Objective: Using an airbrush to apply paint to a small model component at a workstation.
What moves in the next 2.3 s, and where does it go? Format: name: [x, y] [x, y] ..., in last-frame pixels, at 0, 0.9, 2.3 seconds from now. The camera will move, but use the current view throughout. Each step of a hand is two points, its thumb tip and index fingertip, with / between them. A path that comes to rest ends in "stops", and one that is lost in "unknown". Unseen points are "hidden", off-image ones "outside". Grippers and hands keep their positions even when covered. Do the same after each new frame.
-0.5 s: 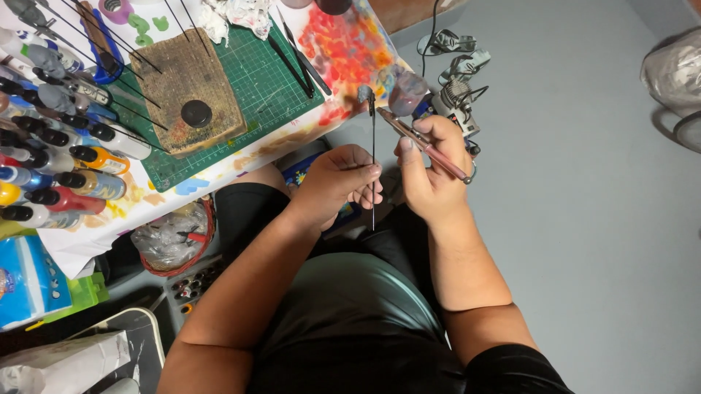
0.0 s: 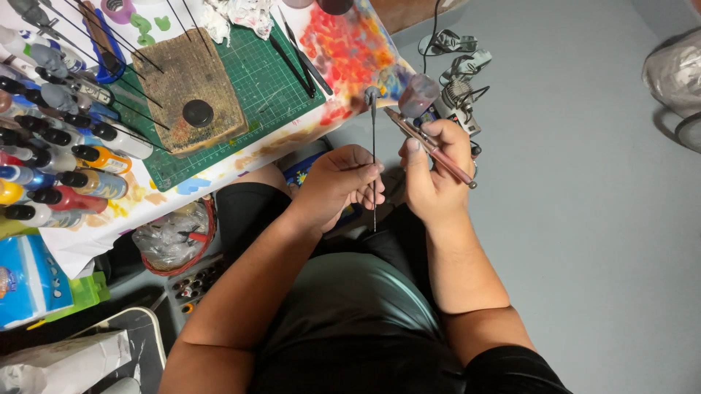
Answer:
left hand: [379, 167]/[377, 168] [373, 164]/[370, 169] [369, 155]/[368, 162]
right hand: [417, 140]/[430, 129] [418, 137]/[432, 128] [404, 134]/[414, 126]

